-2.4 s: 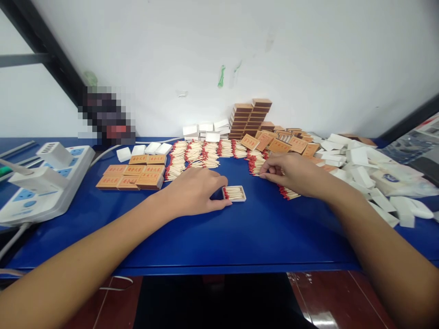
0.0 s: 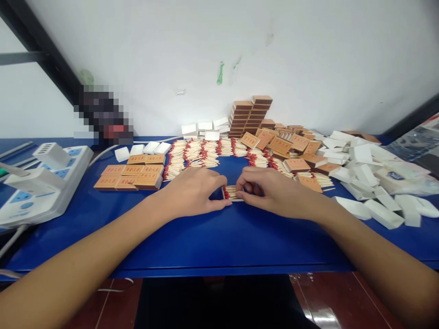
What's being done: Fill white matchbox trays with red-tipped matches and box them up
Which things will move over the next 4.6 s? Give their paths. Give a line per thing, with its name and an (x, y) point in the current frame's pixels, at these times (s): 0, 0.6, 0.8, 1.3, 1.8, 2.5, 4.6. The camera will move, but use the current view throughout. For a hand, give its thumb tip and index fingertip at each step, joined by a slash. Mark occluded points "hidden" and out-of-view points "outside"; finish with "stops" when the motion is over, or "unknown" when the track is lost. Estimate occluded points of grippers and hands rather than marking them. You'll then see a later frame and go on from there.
white matchbox tray full of matches: (232, 194) (232, 194) (232, 194) (232, 194) (232, 194) (232, 194) (233, 184)
left hand: (229, 202)/(220, 192) (228, 201)/(221, 193) (228, 201)/(222, 192) (228, 201)/(221, 193) (228, 201)/(221, 193) (228, 201)/(222, 193) (227, 192)/(220, 184)
right hand: (240, 193)/(243, 197) (249, 176)/(255, 180) (266, 168)/(267, 171) (261, 170)/(263, 174) (260, 169)/(260, 172) (259, 171)/(260, 173) (303, 184)/(304, 173)

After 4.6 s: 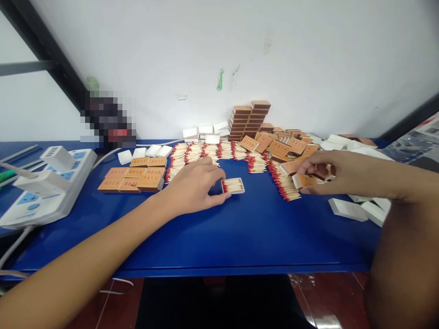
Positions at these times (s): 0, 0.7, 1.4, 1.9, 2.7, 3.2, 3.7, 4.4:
white matchbox tray full of matches: (233, 186) (223, 170) (225, 165) (224, 165) (224, 164) (223, 166) (225, 165) hidden
orange matchbox sleeve: (306, 181) (248, 166) (247, 161) (242, 161) (246, 160) (244, 162) (243, 161) (232, 165)
left hand: (228, 194)/(220, 186) (217, 177)/(214, 170) (221, 174)/(218, 164) (226, 174)/(221, 163) (221, 160)/(219, 161) (223, 163)/(219, 163) (228, 175)/(228, 156) (216, 174)/(215, 159)
right hand: (301, 186)/(302, 175) (240, 177)/(236, 167) (231, 175)/(226, 159) (229, 176)/(223, 154) (232, 172)/(226, 154) (230, 175)/(224, 157) (231, 176)/(223, 155) (233, 179)/(233, 132)

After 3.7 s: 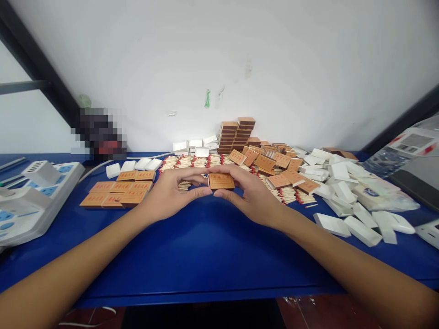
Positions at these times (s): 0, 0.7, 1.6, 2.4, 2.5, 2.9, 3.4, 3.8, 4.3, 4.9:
orange matchbox sleeve: (221, 181) (211, 184) (101, 176) (105, 179) stops
white matchbox tray: (113, 170) (113, 170) (113, 170) (110, 157) (111, 149) (197, 185) (214, 201) stops
left hand: (212, 192)/(213, 172) (201, 190)/(201, 174) (96, 184)/(95, 173) (117, 152)/(102, 154) (112, 143)/(99, 145) (189, 178)/(183, 179) (212, 200)/(199, 205) (215, 219)/(211, 200) (177, 100)/(174, 116) (226, 180)/(220, 178)
right hand: (214, 193)/(206, 172) (216, 196)/(216, 150) (225, 176)/(222, 157) (224, 178)/(219, 159) (225, 178)/(220, 160) (220, 182)/(217, 179) (216, 211)/(215, 206) (244, 180)/(247, 183) (250, 189)/(250, 191) (248, 191)/(247, 191)

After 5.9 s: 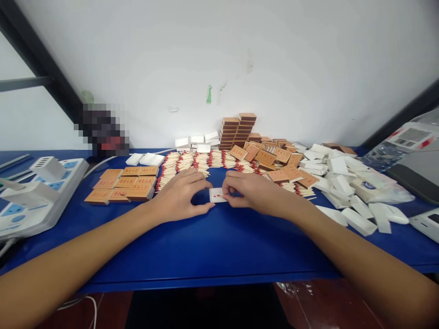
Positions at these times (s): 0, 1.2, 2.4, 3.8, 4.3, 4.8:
red-tipped match: hidden (243, 184) (242, 182) (219, 199) hidden hidden
right hand: (227, 198)/(229, 199) (250, 185)/(253, 187) (246, 182)/(247, 184) (224, 196)/(229, 198) (252, 170)/(257, 174) (249, 180)/(251, 183)

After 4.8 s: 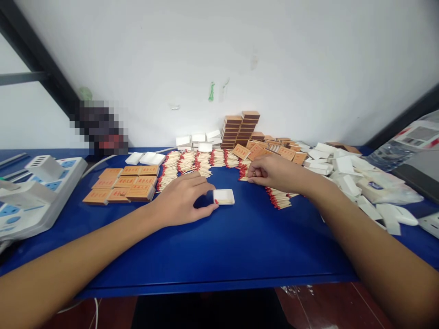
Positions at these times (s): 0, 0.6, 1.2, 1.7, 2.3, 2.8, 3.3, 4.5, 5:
red-tipped match: hidden (241, 186) (225, 188) (223, 194) hidden hidden hidden hidden hidden
red-tipped match: hidden hidden hidden hidden (244, 180) (245, 183) (231, 186) hidden hidden
right hand: (252, 179)/(254, 182) (249, 185)/(251, 188) (235, 186)/(235, 189) (229, 193)/(230, 196) (251, 179)/(253, 182) (250, 181)/(251, 184) (237, 185)/(240, 189) (256, 180)/(256, 182) (250, 180)/(252, 183)

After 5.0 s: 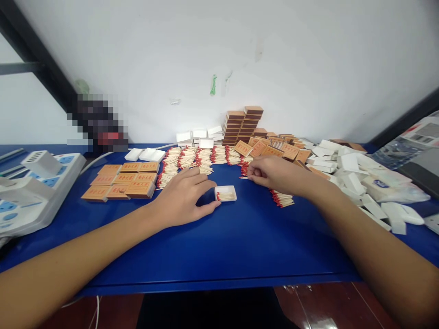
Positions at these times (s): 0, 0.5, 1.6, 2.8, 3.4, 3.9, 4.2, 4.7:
red-tipped match: (246, 178) (226, 190) hidden hidden hidden hidden hidden hidden
right hand: (252, 178)/(253, 180) (232, 188)/(235, 191) (255, 174)/(255, 178) (250, 169)/(250, 174) (251, 174)/(253, 178) stops

